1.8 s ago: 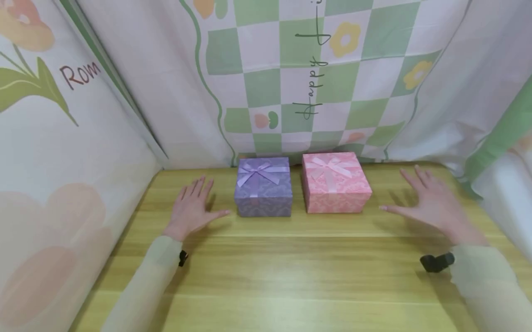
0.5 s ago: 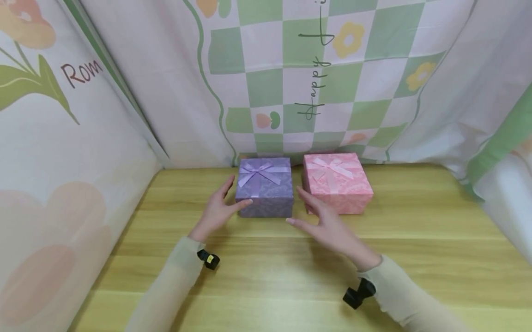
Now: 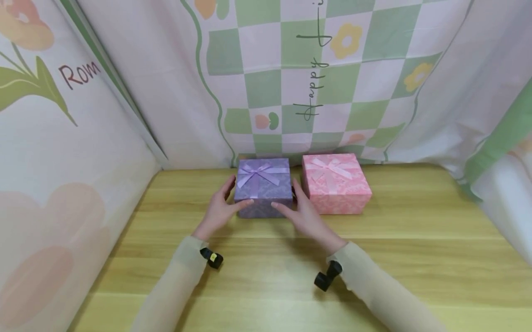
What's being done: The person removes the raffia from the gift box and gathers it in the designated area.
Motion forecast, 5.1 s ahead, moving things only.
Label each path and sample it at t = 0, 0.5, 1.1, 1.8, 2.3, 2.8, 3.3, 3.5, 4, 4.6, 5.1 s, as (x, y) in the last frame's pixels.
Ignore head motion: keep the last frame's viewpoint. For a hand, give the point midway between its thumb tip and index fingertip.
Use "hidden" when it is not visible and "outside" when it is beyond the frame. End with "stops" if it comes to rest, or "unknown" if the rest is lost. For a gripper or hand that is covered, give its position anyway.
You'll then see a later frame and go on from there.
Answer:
purple gift box lid with bow: (263, 181) (263, 181) (263, 181) (262, 180) (262, 179) (262, 176) (260, 171) (260, 169) (259, 168) (260, 167) (259, 163)
left hand: (254, 187) (257, 185) (257, 185) (256, 184) (255, 183) (254, 180) (252, 177) (250, 175) (243, 172) stops
right hand: (295, 188) (294, 185) (294, 185) (293, 184) (292, 183) (292, 180) (294, 175) (296, 172) (297, 172) (300, 171) (302, 169)

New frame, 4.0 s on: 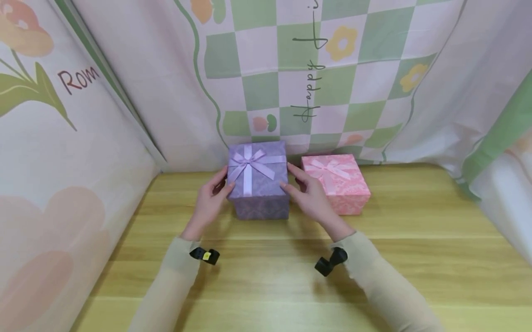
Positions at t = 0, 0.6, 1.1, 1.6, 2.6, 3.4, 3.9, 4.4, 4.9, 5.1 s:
purple gift box lid with bow: (258, 170) (258, 168) (257, 165) (256, 168) (265, 175) (262, 203) (258, 223) (257, 246) (258, 255) (258, 255)
left hand: (241, 174) (242, 175) (242, 174) (238, 175) (248, 182) (248, 211) (242, 235) (240, 258) (243, 266) (243, 265)
right hand: (296, 173) (298, 173) (300, 170) (305, 170) (302, 181) (305, 213) (303, 237) (301, 261) (298, 268) (298, 268)

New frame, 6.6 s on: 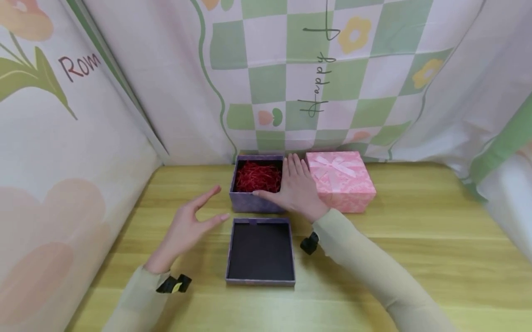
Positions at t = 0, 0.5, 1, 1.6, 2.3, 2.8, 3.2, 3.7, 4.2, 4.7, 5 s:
bunch of red raffia: (258, 177) (258, 177) (258, 177) (267, 178) (268, 178) (269, 180) (268, 181) (267, 176) (257, 169) (237, 154) (218, 152)
left hand: (235, 200) (242, 177) (262, 154) (278, 166) (278, 181) (276, 182) (273, 186) (271, 178) (265, 164) (243, 140) (223, 141)

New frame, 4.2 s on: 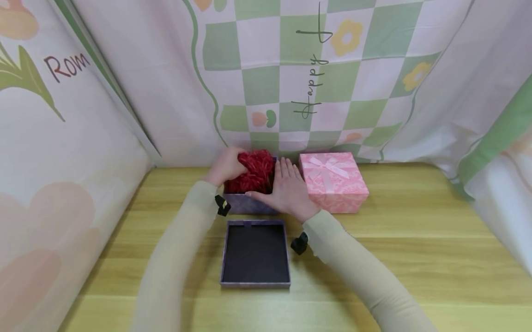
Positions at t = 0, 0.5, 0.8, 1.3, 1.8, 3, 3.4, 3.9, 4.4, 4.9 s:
bunch of red raffia: (252, 171) (232, 156) (212, 153) (202, 186) (206, 210) (189, 197) stops
left hand: (259, 166) (237, 142) (217, 142) (209, 174) (215, 198) (198, 176) (200, 163) (220, 157) (264, 159) (307, 163)

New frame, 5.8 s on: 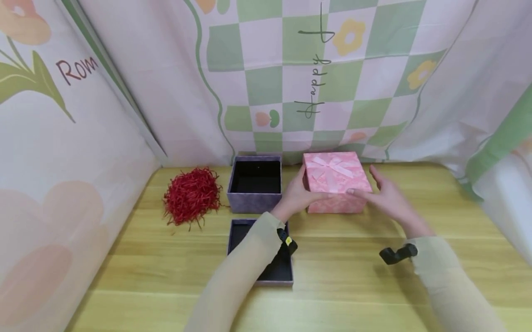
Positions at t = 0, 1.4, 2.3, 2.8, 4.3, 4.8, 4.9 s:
pink gift box lid with bow: (337, 174) (339, 174) (339, 170) (343, 161) (343, 149) (343, 154) (343, 155)
left hand: (332, 176) (330, 176) (332, 172) (330, 160) (324, 154) (320, 152) (319, 151)
right hand: (372, 176) (364, 180) (366, 176) (377, 166) (387, 157) stops

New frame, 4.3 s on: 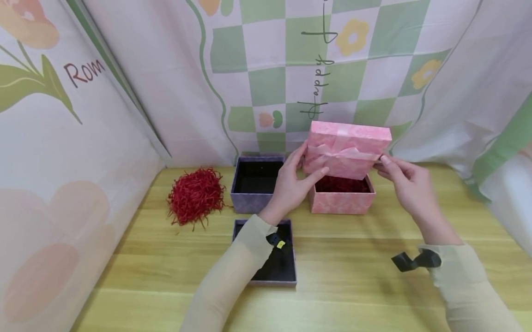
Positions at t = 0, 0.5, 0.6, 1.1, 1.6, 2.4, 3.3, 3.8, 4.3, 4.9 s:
pink gift box lid with bow: (346, 149) (346, 155) (347, 155) (339, 157) (344, 158) (353, 168) (357, 211) (364, 234) (356, 245) (355, 247)
left hand: (327, 155) (323, 152) (322, 152) (320, 153) (322, 161) (331, 183) (336, 224) (341, 246) (336, 254) (344, 259)
right hand: (391, 157) (393, 157) (393, 158) (391, 163) (390, 166) (395, 181) (402, 225) (409, 247) (396, 256) (394, 258)

